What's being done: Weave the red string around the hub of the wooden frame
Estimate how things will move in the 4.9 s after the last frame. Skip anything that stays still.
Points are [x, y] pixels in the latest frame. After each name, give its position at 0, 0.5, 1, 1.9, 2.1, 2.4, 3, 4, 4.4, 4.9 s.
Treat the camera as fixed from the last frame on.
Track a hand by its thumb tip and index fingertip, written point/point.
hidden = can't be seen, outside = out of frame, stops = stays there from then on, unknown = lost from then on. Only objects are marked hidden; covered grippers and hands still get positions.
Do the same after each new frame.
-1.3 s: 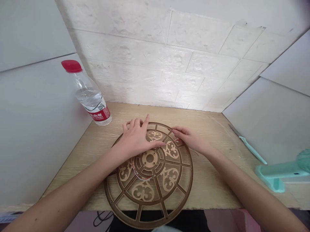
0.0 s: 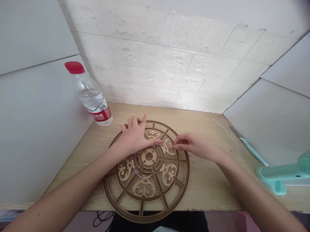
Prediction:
round carved wooden frame: [149, 157] [150, 157] [149, 157] [149, 158] [148, 157] [145, 153] [145, 151] [149, 157] stops
thin red string: [137, 173] [137, 173] [137, 173] [138, 174] [136, 171] [134, 167] [133, 162] [137, 171] stops
left hand: [160, 139]/[146, 114] [159, 139]/[146, 115] [159, 139]/[147, 115] [161, 140]/[147, 115] [159, 139]/[145, 116] [156, 136]/[140, 115] [153, 134]/[138, 115] [159, 137]/[144, 116] [159, 138]/[144, 115] [160, 139]/[144, 116]
right hand: [173, 147]/[174, 150] [164, 152]/[168, 156] [165, 157]/[168, 158] [173, 164]/[176, 164] [180, 162]/[181, 160] [175, 155]/[179, 158] [176, 174]/[171, 179] [156, 162]/[150, 160] [157, 160]/[151, 162] [157, 168]/[150, 166]

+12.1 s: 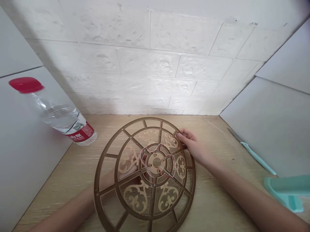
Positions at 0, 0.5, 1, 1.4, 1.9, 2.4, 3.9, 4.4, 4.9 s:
round carved wooden frame: [156, 163] [161, 153] [166, 145] [165, 148] [163, 149] [163, 151] [162, 152] stops
thin red string: [142, 158] [142, 158] [142, 158] [142, 158] [148, 154] [147, 157] [146, 160] [145, 162] [145, 165]
right hand: [176, 134]/[177, 138] [184, 127]/[184, 131] [189, 124]/[189, 127] [187, 125]/[187, 128] [186, 126]/[184, 128] stops

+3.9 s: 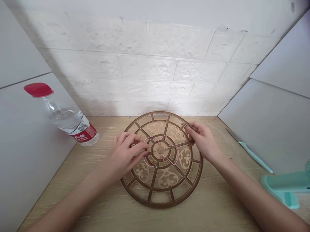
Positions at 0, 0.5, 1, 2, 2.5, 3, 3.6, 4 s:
left hand: [143, 153]/[147, 149] [144, 150]/[146, 136] [145, 155]/[149, 137] [145, 154]/[151, 139] stops

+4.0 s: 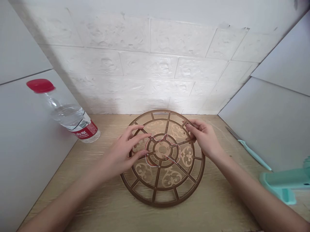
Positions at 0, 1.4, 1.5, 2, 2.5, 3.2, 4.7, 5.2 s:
round carved wooden frame: [163, 150] [162, 149] [162, 149] [161, 149] [156, 148] [159, 148] [160, 153] [159, 152]
thin red string: [147, 159] [146, 159] [146, 160] [145, 160] [140, 158] [143, 159] [145, 163] [144, 162]
left hand: [146, 150]/[152, 137] [146, 153]/[151, 138] [147, 152]/[151, 138] [144, 147]/[145, 128] [140, 142]/[143, 135] [140, 145]/[147, 137] [144, 149]/[148, 140] [143, 148]/[147, 139]
right hand: [186, 124]/[183, 126] [186, 124]/[184, 126] [186, 124]/[184, 126] [186, 125]/[183, 119] [174, 142]/[178, 117] [177, 138]/[176, 118] [167, 163]/[172, 166] [173, 163]/[167, 158]

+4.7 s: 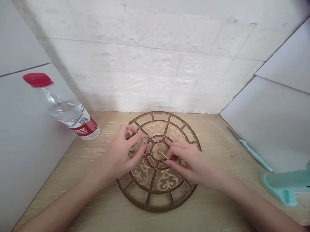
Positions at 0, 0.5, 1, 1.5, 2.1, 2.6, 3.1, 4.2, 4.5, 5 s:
round carved wooden frame: [160, 152] [159, 150] [158, 149] [156, 147] [164, 158] [163, 158] [164, 159] [172, 180] stops
thin red string: [145, 161] [144, 161] [143, 159] [142, 156] [147, 167] [147, 167] [150, 166] [153, 186] [152, 185] [152, 184]
left hand: [143, 147]/[148, 138] [143, 146]/[147, 137] [143, 144]/[145, 137] [142, 142]/[144, 136] [145, 151]/[152, 144] [145, 151]/[151, 143] [143, 151]/[154, 144] [141, 157]/[157, 148] [143, 155]/[156, 148] [143, 154]/[155, 150]
right hand: [167, 162]/[172, 165] [173, 163]/[167, 157] [171, 152]/[172, 155] [173, 160]/[176, 166] [198, 128]/[201, 137] [179, 154]/[172, 143] [174, 155]/[167, 152] [169, 164]/[158, 163] [171, 162]/[164, 163] [166, 163]/[164, 163]

